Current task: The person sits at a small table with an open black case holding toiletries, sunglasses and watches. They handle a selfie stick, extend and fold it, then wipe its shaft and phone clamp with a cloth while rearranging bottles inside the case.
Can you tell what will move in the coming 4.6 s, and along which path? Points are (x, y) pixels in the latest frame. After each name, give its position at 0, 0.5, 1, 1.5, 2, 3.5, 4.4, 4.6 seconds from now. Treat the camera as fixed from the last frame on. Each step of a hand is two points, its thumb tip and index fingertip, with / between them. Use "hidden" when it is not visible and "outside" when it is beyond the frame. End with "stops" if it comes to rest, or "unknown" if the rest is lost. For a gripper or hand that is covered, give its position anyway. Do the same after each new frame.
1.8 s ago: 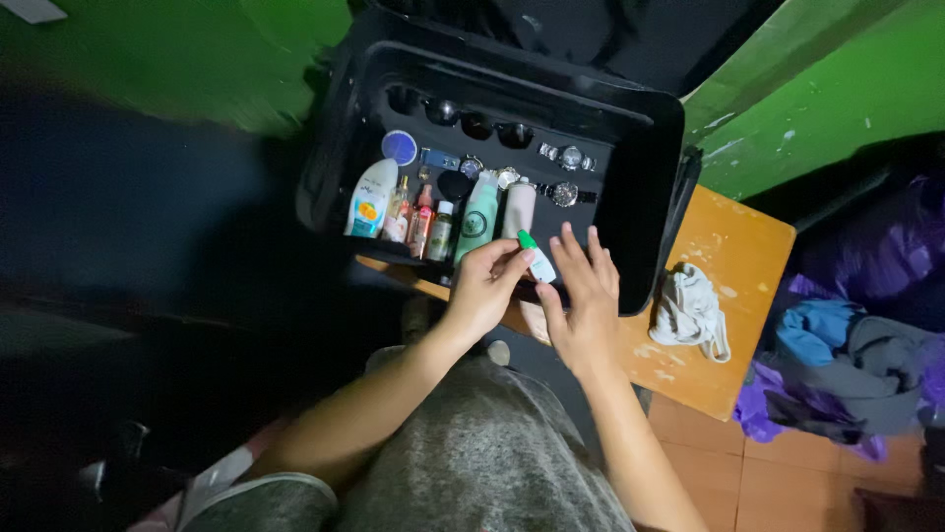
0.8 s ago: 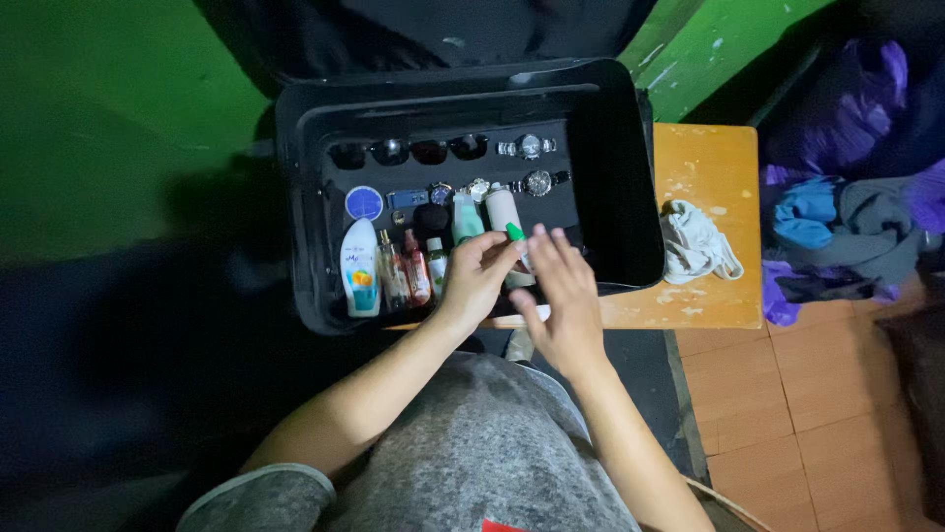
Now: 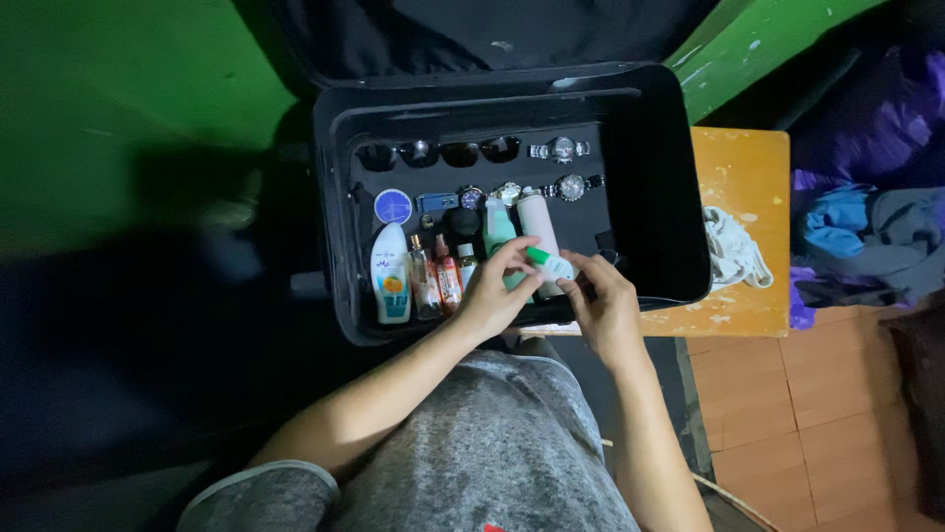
small white bottle with green cap: (549, 265) (510, 250) (497, 225) (481, 183) (472, 182) (481, 214) stops
left hand: (542, 277)/(539, 242) (515, 260)/(514, 237) (499, 234)/(494, 193) (440, 170)/(417, 132) (394, 173)/(362, 132) (417, 174)/(385, 129) (706, 239)/(696, 181) (693, 230)/(683, 170)
right hand: (560, 281)/(563, 251) (530, 274)/(533, 232) (507, 238)/(508, 206) (486, 198)/(475, 168) (472, 185)/(472, 163) (584, 192)/(601, 151) (716, 240)/(758, 203) (702, 222)/(730, 186)

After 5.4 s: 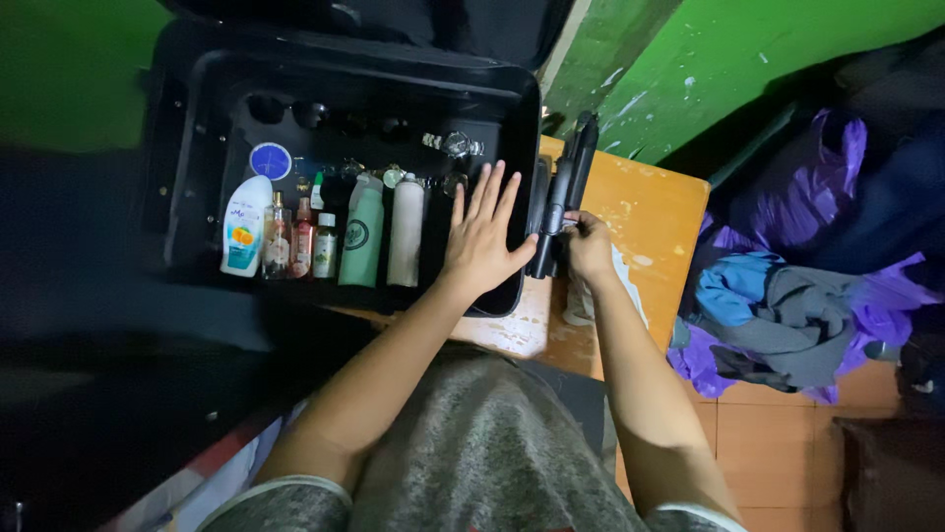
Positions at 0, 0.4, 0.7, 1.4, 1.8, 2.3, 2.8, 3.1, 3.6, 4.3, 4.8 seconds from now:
black selfie stick with phone clamp: (558, 204) (599, 220) (564, 209) (447, 205) (456, 214) (556, 257) (574, 225) (583, 239) (557, 222) (494, 190) (492, 203)
left hand: (533, 239)/(513, 170) (528, 226)/(506, 171) (534, 261)/(542, 207) (430, 244)/(425, 223) (428, 259)/(425, 239) (459, 288)/(481, 252) (497, 297)/(502, 262) (502, 309)/(509, 272) (486, 295)/(482, 262) (442, 269)/(458, 217) (393, 232)/(445, 190)
right hand: (568, 226)/(564, 219) (620, 233)/(618, 218) (588, 233)/(588, 214) (428, 239)/(451, 185) (435, 244)/(464, 207) (706, 240)/(679, 237) (514, 280)/(536, 234) (535, 267)/(548, 218) (492, 281)/(484, 239) (451, 254)/(445, 198) (449, 234)/(447, 194)

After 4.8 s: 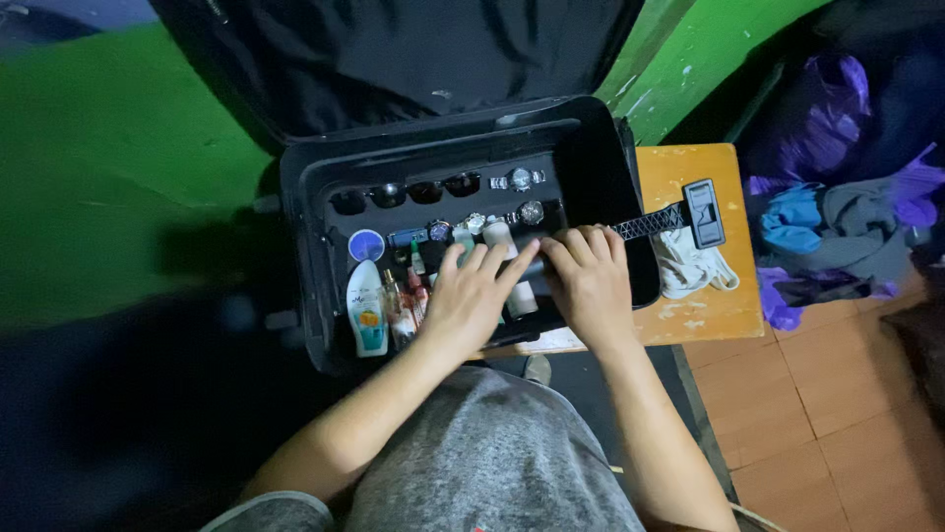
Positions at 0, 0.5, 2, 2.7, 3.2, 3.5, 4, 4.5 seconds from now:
black selfie stick with phone clamp: (588, 239) (618, 251) (557, 248) (563, 261) (641, 286) (669, 286) (677, 284) (618, 245)
left hand: (494, 286)/(534, 238) (529, 286)/(527, 225) (506, 292)/(494, 259) (511, 289)/(501, 255) (572, 316)/(568, 279) (592, 341)/(597, 286) (602, 348)/(587, 296) (575, 317)/(588, 300)
right hand: (548, 274)/(541, 242) (568, 279)/(565, 242) (585, 260)/(616, 204) (553, 291)/(585, 234) (591, 312)/(593, 279) (623, 322)/(622, 289) (644, 321)/(643, 298) (597, 340)/(595, 295)

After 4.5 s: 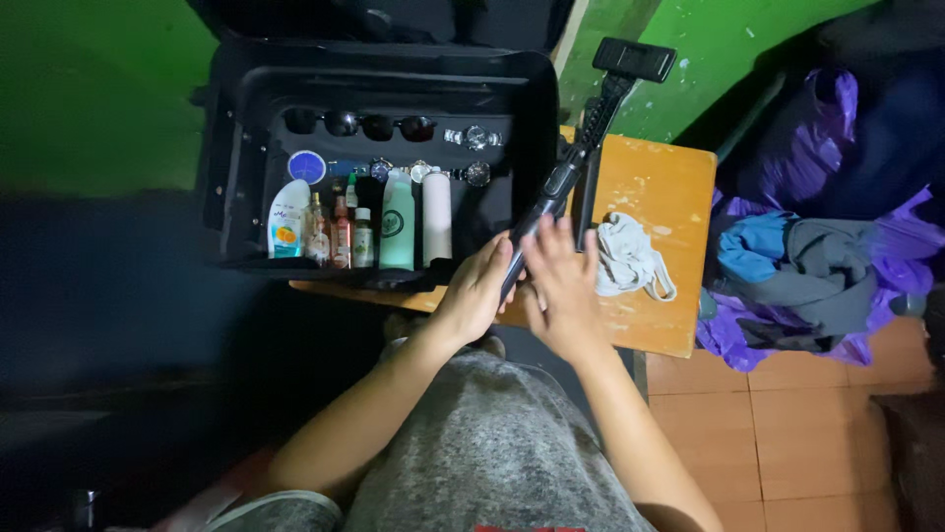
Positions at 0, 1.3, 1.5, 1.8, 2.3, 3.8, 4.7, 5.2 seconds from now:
black selfie stick with phone clamp: (563, 177) (547, 154) (542, 157) (563, 188) (556, 189) (578, 211) (599, 216) (609, 216)
left hand: (502, 242)/(528, 238) (479, 232)/(494, 211) (482, 242)/(498, 215) (485, 246)/(495, 213) (486, 263)/(489, 213) (509, 303)/(514, 245) (552, 310)/(554, 268) (572, 311)/(572, 272)
right hand: (530, 281)/(531, 228) (490, 268)/(485, 216) (490, 276)/(484, 219) (496, 268)/(502, 210) (514, 260)/(513, 205) (565, 230)/(597, 196) (591, 248)/(613, 206) (602, 251)/(620, 209)

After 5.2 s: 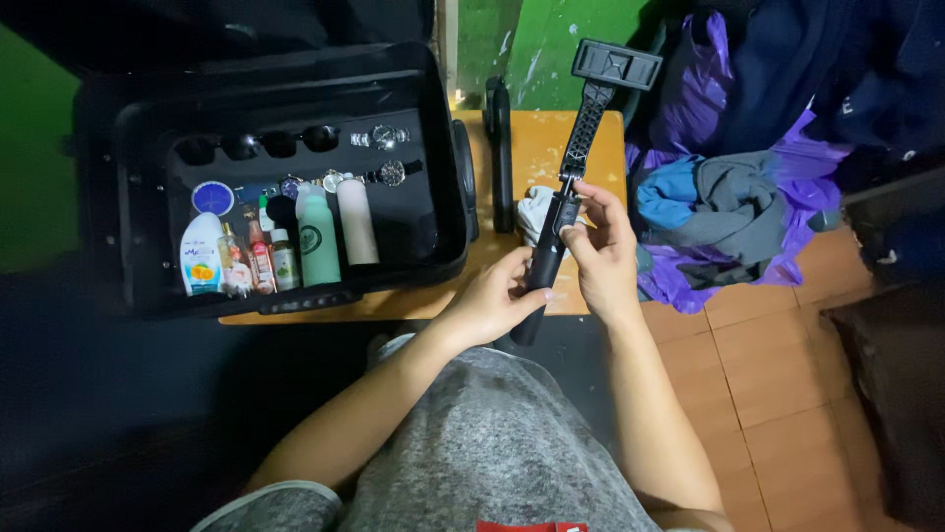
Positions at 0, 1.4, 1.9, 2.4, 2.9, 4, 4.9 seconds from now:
black selfie stick with phone clamp: (567, 197) (553, 183) (539, 189) (517, 167) (497, 170) (564, 216) (574, 230)
left hand: (550, 295)/(543, 257) (532, 276)/(543, 241) (536, 259)/(528, 187) (477, 265)/(473, 209) (435, 220)/(455, 232) (506, 278)/(512, 229) (527, 293)/(516, 239)
right hand: (566, 231)/(576, 187) (548, 247)/(564, 182) (534, 246)/(528, 196) (500, 218)/(521, 166) (447, 245)/(465, 190) (533, 271)/(523, 225) (550, 263)/(535, 236)

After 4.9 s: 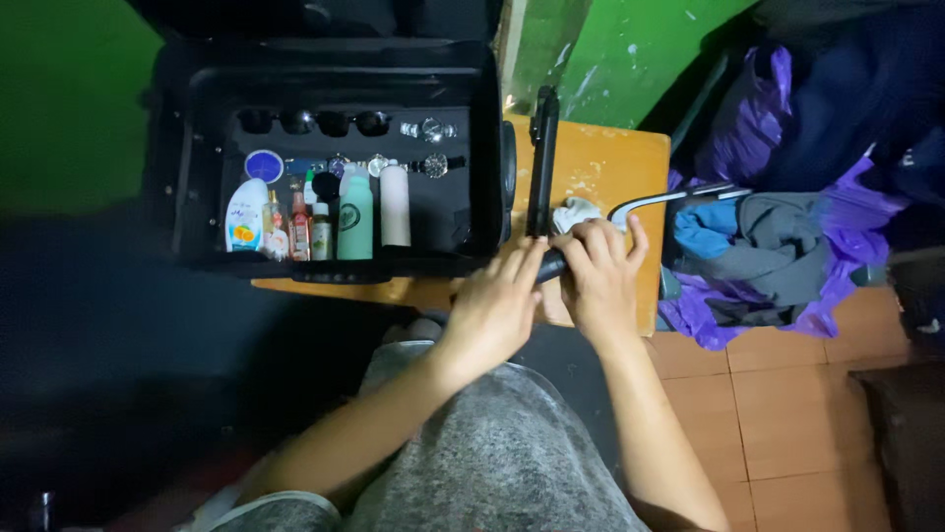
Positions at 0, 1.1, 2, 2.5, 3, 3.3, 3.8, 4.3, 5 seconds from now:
black selfie stick with phone clamp: (598, 236) (566, 223) (562, 215) (564, 215) (561, 216) (572, 208) (592, 210) (567, 182) (555, 206)
left hand: (541, 294)/(537, 237) (474, 278)/(479, 236) (471, 262)/(480, 221) (466, 244)/(480, 206) (466, 239)/(482, 203) (488, 243)/(494, 205) (515, 278)/(513, 275) (520, 262)/(518, 269) (539, 311)/(567, 249)
right hand: (568, 267)/(556, 237) (602, 249)/(633, 171) (608, 244)/(633, 169) (618, 238)/(659, 171) (605, 250)/(654, 181) (528, 277)/(535, 205) (519, 278)/(515, 218) (543, 271)/(556, 214) (546, 266)/(562, 237)

